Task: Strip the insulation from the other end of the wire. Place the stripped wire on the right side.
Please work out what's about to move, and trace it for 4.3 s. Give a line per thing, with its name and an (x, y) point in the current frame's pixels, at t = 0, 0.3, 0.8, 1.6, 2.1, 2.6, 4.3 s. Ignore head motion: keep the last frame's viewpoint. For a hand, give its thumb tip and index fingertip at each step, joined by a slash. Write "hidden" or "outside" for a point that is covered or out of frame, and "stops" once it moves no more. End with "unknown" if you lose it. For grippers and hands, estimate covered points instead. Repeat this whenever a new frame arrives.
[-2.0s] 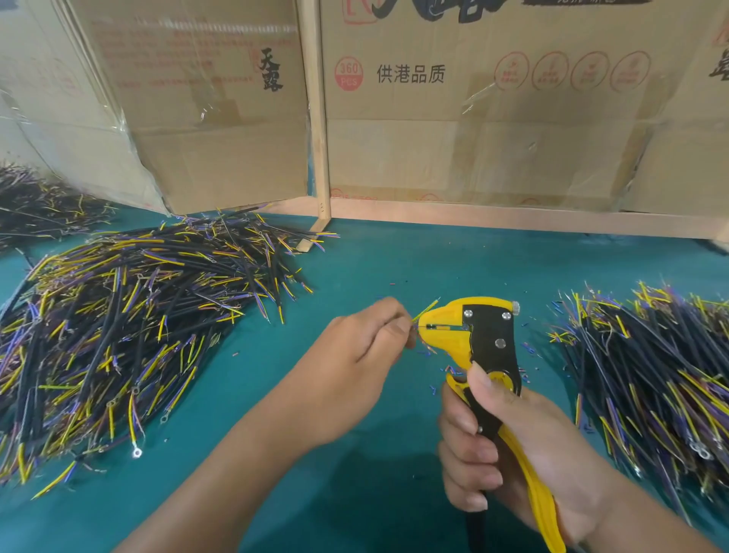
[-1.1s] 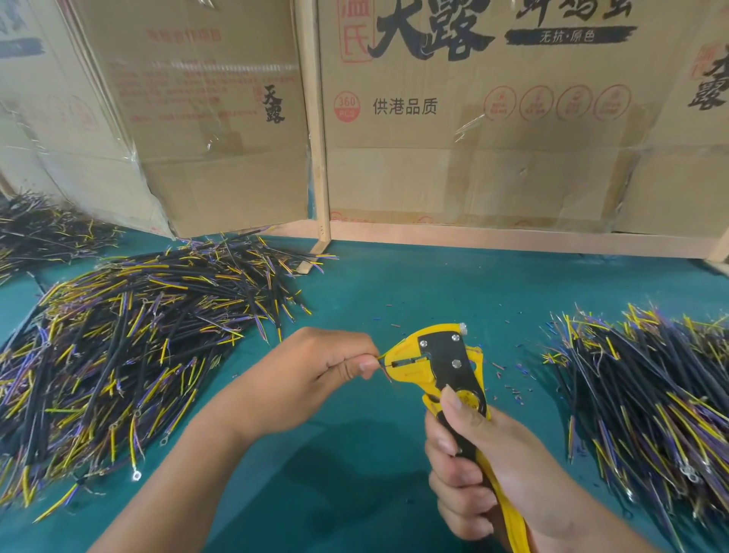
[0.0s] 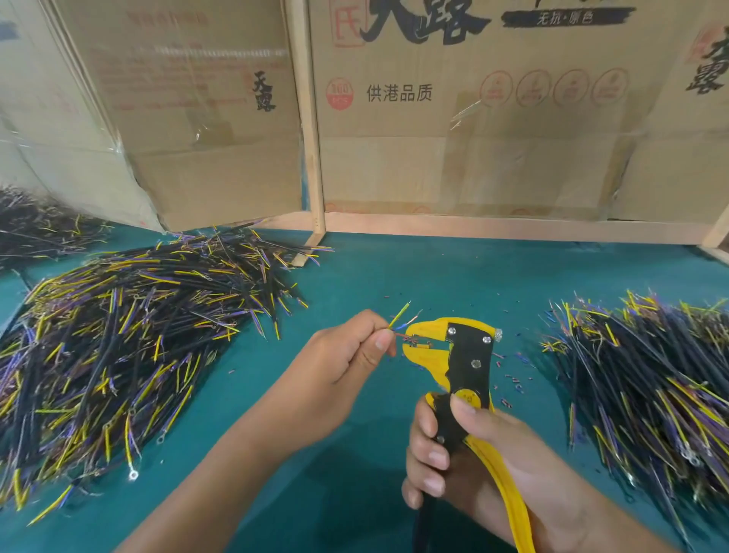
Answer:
yellow and black wire stripper: (466, 402) (467, 406) (478, 406) (541, 361) (471, 377) (472, 378) (477, 367)
black cable with colored leads: (392, 328) (397, 332) (401, 335) (313, 288) (361, 314) (360, 321) hidden
left hand: (392, 331)/(392, 353) (394, 334)/(396, 361) (400, 341)/(393, 371) (303, 287)/(304, 316) (355, 315)/(350, 340) (362, 323)/(360, 339) (484, 247)/(488, 262)
right hand: (438, 402)/(420, 432) (439, 405)/(426, 439) (451, 399)/(445, 453) (523, 330)/(511, 385) (457, 367)/(423, 392) (456, 365)/(424, 391) (453, 353)/(436, 378)

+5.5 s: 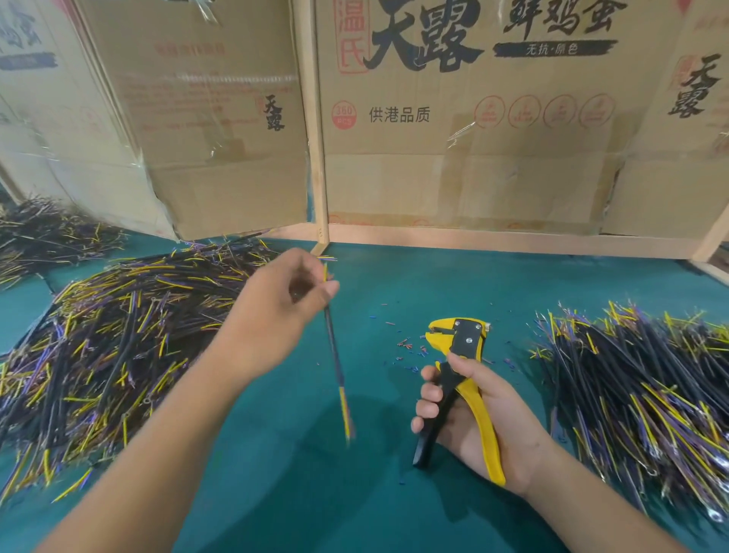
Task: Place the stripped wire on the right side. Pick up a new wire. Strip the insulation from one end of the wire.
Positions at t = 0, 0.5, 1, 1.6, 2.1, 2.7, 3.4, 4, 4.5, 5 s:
yellow and black wire stripper: (458, 368) (458, 368) (459, 368) (458, 370) (446, 356) (454, 353) (464, 355) (463, 359) (474, 353) (474, 354)
black cable with colored leads: (335, 351) (349, 362) (362, 364) (352, 345) (341, 371) (377, 382) (419, 352) (415, 351) (412, 342) (413, 343)
left hand: (334, 283)/(324, 285) (362, 321)/(353, 312) (375, 323)/(375, 326) (366, 311)/(381, 329) (352, 312)/(357, 320) (397, 338)/(402, 352) (420, 353)/(417, 366) (417, 351)/(413, 370) (415, 344)/(410, 363) (417, 346)/(411, 362)
right hand: (441, 353)/(421, 377) (439, 353)/(418, 377) (438, 353)/(417, 378) (437, 353)/(418, 378) (418, 363)/(404, 370) (425, 360)/(415, 368) (433, 362)/(426, 367) (435, 365)/(431, 376) (437, 366)/(427, 367) (432, 360)/(434, 374)

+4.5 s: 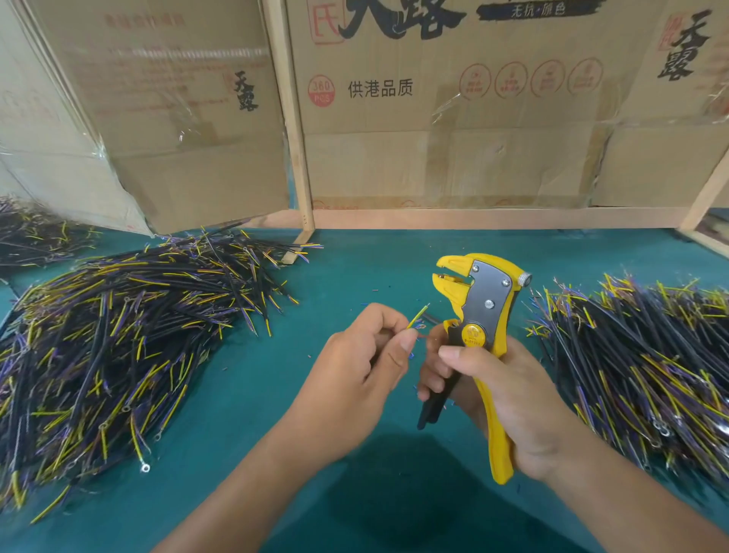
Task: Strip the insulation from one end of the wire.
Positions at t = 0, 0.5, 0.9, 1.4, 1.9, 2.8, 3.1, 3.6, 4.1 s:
yellow and black wire stripper: (474, 336) (474, 337) (474, 336) (477, 345) (505, 320) (480, 340) stops
black cable with colored leads: (408, 328) (408, 330) (407, 328) (410, 331) (414, 334) (429, 347) (424, 348) (414, 355) (396, 348)
left hand: (411, 331)/(406, 351) (413, 333)/(408, 350) (411, 332)/(407, 347) (414, 332)/(409, 348) (417, 338)/(413, 350) (431, 353)/(424, 367) (422, 352)/(415, 368) (414, 362)/(407, 374) (400, 352)/(387, 363)
right hand: (435, 352)/(425, 354) (430, 346)/(433, 361) (432, 337)/(421, 358) (425, 352)/(435, 369) (455, 319)/(464, 342) (434, 352)/(440, 361) (445, 355)/(441, 363) (435, 359)/(432, 366) (445, 358)/(445, 363)

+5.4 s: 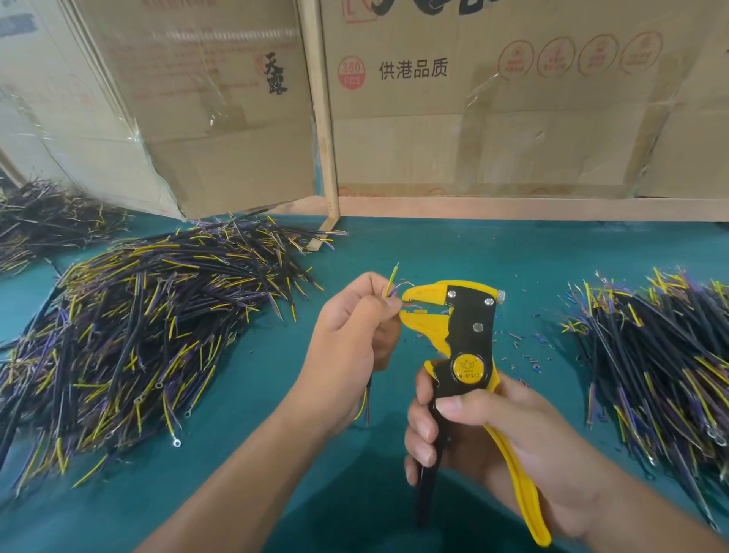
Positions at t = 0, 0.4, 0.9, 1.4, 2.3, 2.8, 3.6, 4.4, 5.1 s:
yellow and black wire stripper: (468, 368) (468, 372) (479, 361) (477, 364) (483, 361) (476, 363) (484, 363) (492, 347) (485, 352)
black cable with colored leads: (376, 342) (391, 303) (396, 305) (394, 303) (400, 300) (401, 305) (400, 303) (403, 305) (385, 317)
right hand: (428, 408)/(412, 400) (427, 405)/(422, 407) (433, 386)/(446, 400) (433, 392)/(442, 401) (444, 367)/(447, 405) (444, 377)/(442, 408) (448, 372)/(454, 412) (452, 359)/(478, 401) (441, 367)/(477, 407)

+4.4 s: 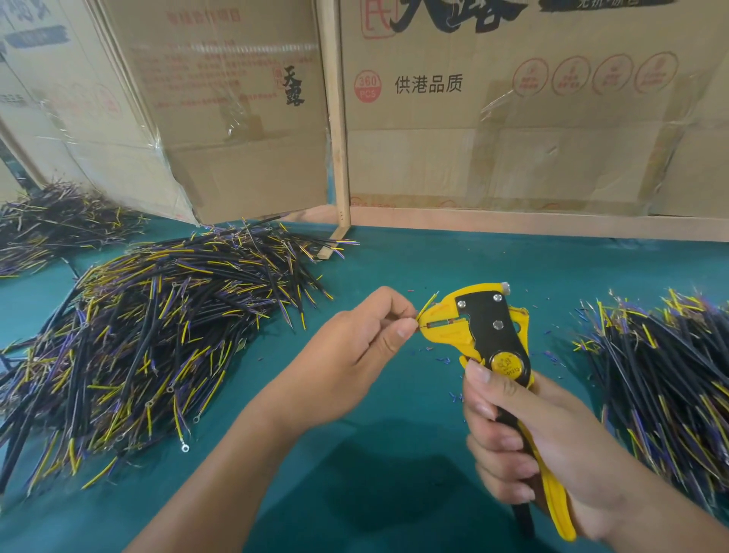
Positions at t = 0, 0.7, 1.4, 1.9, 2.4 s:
yellow and black wire stripper: (506, 366) (498, 370) (562, 324) hidden hidden
black cable with colored leads: (416, 319) (398, 331) (357, 293) hidden hidden
left hand: (412, 319)/(409, 333) (396, 326)/(389, 339) (353, 296)/(349, 313) unknown
right hand: (466, 377)/(490, 420) (454, 385)/(490, 426) (518, 331)/(526, 360) unknown

